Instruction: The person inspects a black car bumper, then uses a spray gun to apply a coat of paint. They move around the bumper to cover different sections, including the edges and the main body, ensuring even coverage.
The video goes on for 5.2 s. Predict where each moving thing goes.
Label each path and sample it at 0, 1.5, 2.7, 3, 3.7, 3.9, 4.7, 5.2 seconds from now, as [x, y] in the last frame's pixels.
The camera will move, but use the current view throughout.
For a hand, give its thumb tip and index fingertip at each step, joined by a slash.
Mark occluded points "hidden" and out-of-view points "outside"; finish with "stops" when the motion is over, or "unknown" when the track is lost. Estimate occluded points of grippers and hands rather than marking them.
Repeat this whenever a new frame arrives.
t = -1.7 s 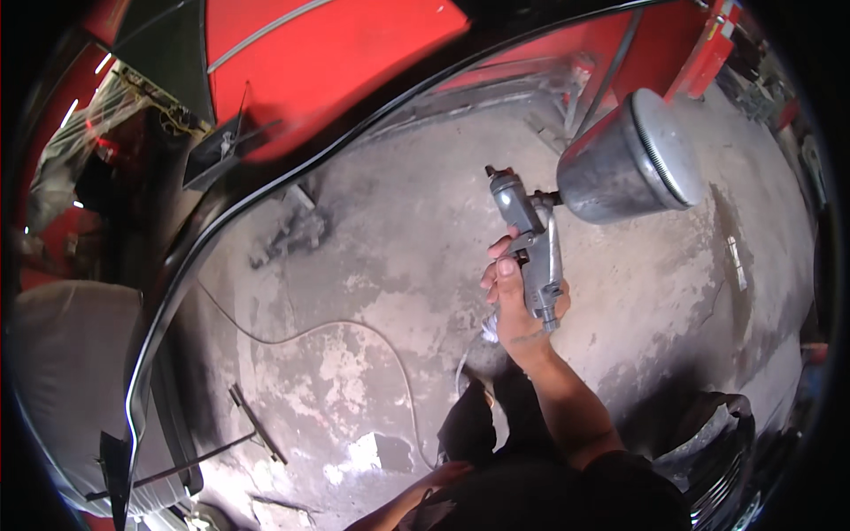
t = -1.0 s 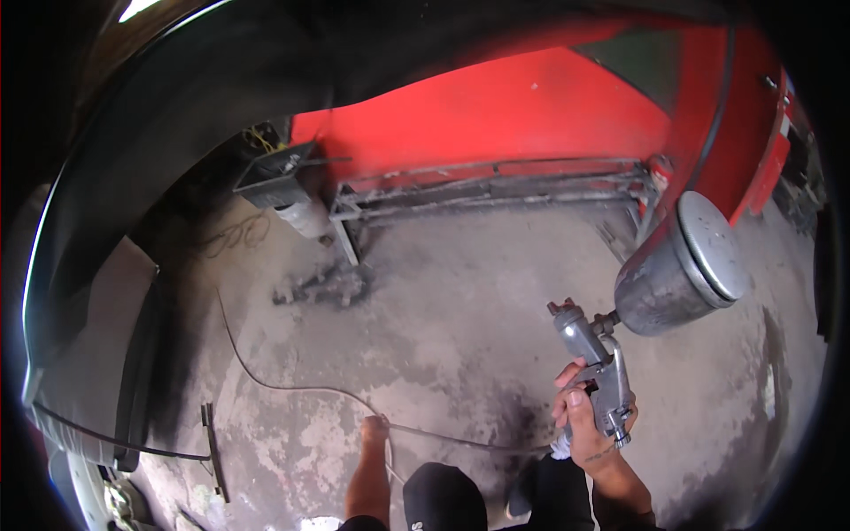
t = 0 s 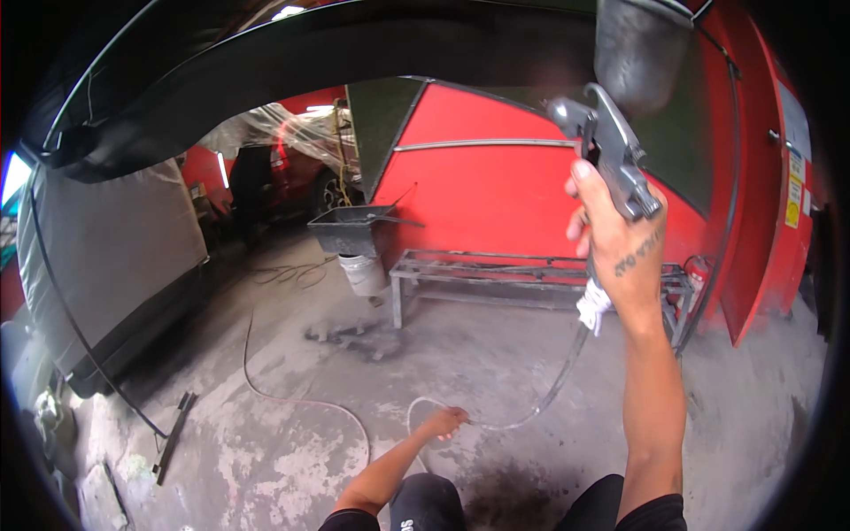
metal spray gun with paint cup: [614, 135] [570, 85] [466, 49] [514, 56] [432, 115] [426, 110] [614, 169] [606, 108]
long air hose: [432, 404] [427, 435] [411, 388] [386, 401] [356, 389] [344, 388] [438, 399] [503, 356]
left hand: [467, 415]/[464, 413] [313, 16]/[306, 3] outside [335, 19]/outside [293, 162]/[302, 165] [287, 170]/[298, 178] [558, 280]/[571, 269] [502, 151]/[501, 133]
right hand: [580, 166]/[575, 189] [537, 116]/[536, 145] [433, 82]/[443, 111] [481, 85]/[479, 101] [411, 146]/[421, 159] [402, 152]/[412, 158] [580, 190]/[575, 199] [579, 139]/[575, 148]

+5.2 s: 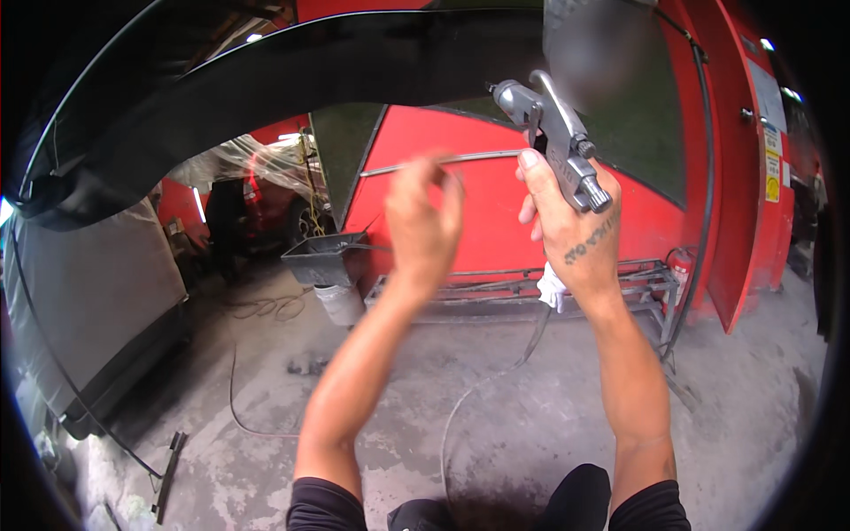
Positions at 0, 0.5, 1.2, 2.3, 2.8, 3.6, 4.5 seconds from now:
metal spray gun with paint cup: [558, 117] [547, 102] [558, 107] [556, 112] [541, 164] [599, 246] [599, 309]
long air hose: [458, 402] [485, 389] [498, 392] [505, 391] [560, 430] [469, 439] [479, 413]
left hand: [453, 179]/[450, 160] [430, 19]/outside [375, 24]/outside [402, 29]/outside [504, 305]/[515, 288] [563, 361]/[573, 346] [574, 402]/[584, 395]
right hand: [529, 158]/[527, 168] [518, 139]/[520, 152] [530, 144]/[532, 157] [519, 151]/[520, 159] [526, 222]/[537, 230] [566, 285]/[567, 264] [572, 340]/[576, 336]

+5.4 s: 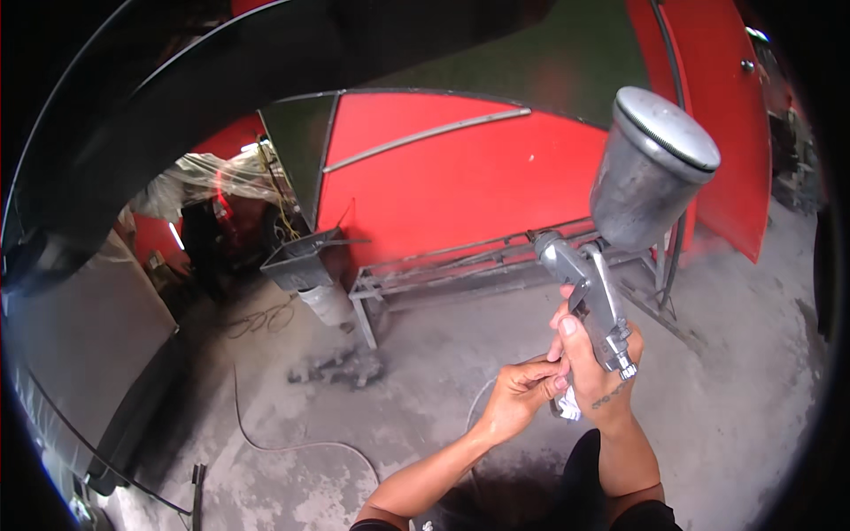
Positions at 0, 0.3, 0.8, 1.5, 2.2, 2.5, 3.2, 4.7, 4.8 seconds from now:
metal spray gun with paint cup: [598, 272] [632, 201] [609, 197] [633, 199] [656, 184] [615, 194] [604, 185] [671, 166] [684, 159]
long air hose: [474, 405] [472, 456] [473, 456] [479, 451] [483, 450] [489, 455] [488, 449] [495, 438] [497, 438]
left hand: [563, 381]/[573, 368] [560, 343]/[569, 325] [552, 344]/[561, 325] [564, 339]/[574, 321] [573, 331]/[580, 312] [562, 350]/[571, 327] [557, 340]/[566, 320] [592, 318]/[597, 305] [594, 312]/[601, 299]
right hand: [568, 321]/[564, 294] [586, 265]/[581, 221] [563, 264]/[560, 217] [582, 254]/[578, 207] [599, 238]/[594, 198] [570, 273]/[567, 230] [570, 257]/[558, 214] [622, 220]/[617, 184] [627, 210]/[621, 179]

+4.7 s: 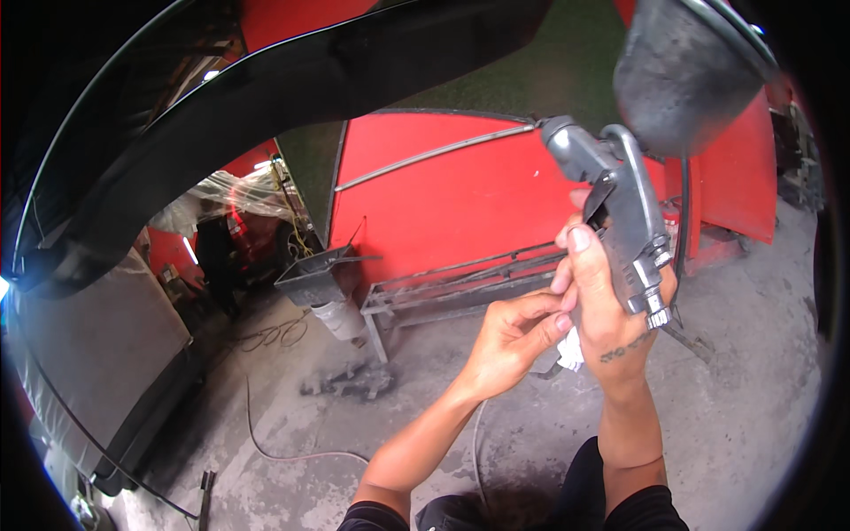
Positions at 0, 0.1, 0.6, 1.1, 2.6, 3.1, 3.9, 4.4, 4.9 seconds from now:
metal spray gun with paint cup: [627, 179] [639, 171] [630, 178] [603, 184] [557, 193] [556, 204] [582, 195] [556, 208] [540, 205]
long air hose: [477, 427] [478, 428] [479, 429] [478, 433] [447, 436] [457, 433] [462, 427] [457, 431] [455, 432]
left hand: [569, 322]/[577, 311] [571, 317]/[581, 305] [572, 324]/[580, 313] [562, 334]/[572, 319] [513, 336]/[527, 315] [521, 343]/[533, 325] [531, 331]/[541, 314] [524, 343]/[533, 323] [520, 345]/[532, 326]
right hand: [578, 232]/[579, 200] [583, 223]/[582, 195] [583, 231]/[583, 200] [565, 247]/[558, 210] [504, 254]/[507, 223] [514, 264]/[516, 228] [530, 248]/[534, 213] [514, 271]/[516, 234] [501, 274]/[503, 235]

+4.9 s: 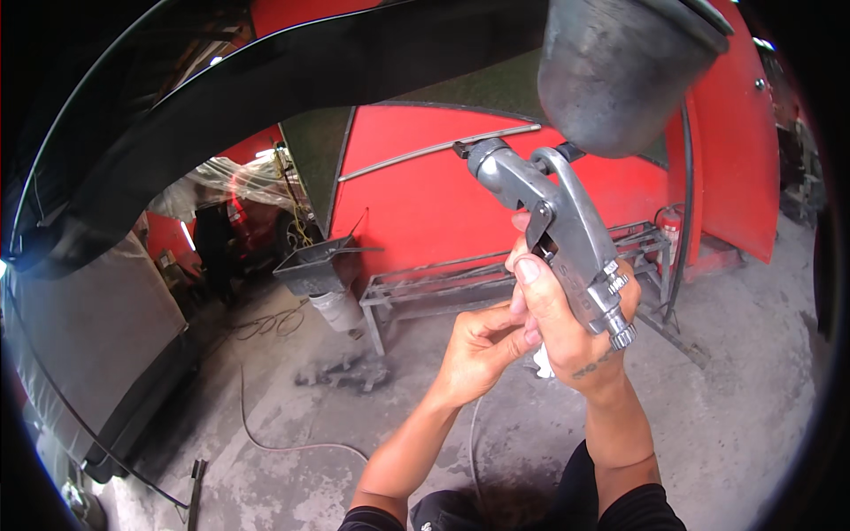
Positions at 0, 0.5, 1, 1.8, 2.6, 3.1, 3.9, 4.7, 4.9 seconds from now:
metal spray gun with paint cup: [568, 196] [573, 168] [528, 139] [495, 157] [569, 161] [488, 174] [590, 181] [631, 164] [599, 187]
long air hose: [473, 422] [474, 422] [459, 426] [454, 432] [471, 431] [466, 429] [485, 419] [502, 411] [506, 412]
left hand: [535, 336]/[546, 318] [533, 323]/[544, 302] [507, 317]/[521, 293] [502, 328]/[519, 300] [537, 326]/[551, 308] [499, 331]/[515, 307] [542, 323]/[555, 306] [565, 304]/[574, 296] [565, 322]/[576, 312]
right hand: [529, 261]/[530, 224] [531, 235]/[528, 203] [482, 223]/[495, 199] [460, 241]/[470, 221] [521, 236]/[528, 215] [463, 251]/[475, 212] [547, 240]/[545, 211] [580, 217]/[577, 192] [563, 244]/[560, 210]

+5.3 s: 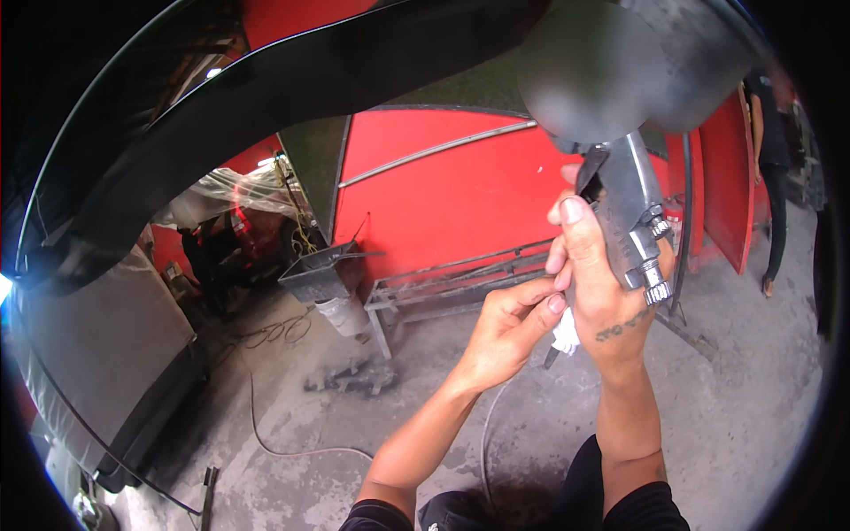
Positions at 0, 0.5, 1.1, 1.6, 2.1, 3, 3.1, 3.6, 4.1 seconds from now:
metal spray gun with paint cup: [624, 153] [588, 173] [606, 180] [592, 199] [533, 222] [612, 175] [609, 172] [615, 169] [611, 177]
long air hose: [489, 414] [482, 421] [495, 420] [494, 397] [475, 397] [464, 410] [466, 413] [465, 406] [473, 408]
left hand: [559, 303]/[571, 289] [536, 318]/[550, 298] [498, 393]/[507, 384] [460, 524]/[454, 508] [469, 521]/[454, 501] stops
right hand: [567, 210]/[566, 183] [538, 230]/[538, 205] [562, 228]/[559, 202] [549, 246]/[551, 223] [506, 273]/[500, 242] [555, 222]/[555, 204] [551, 223]/[552, 205] [560, 227]/[561, 197] [564, 235]/[561, 201]

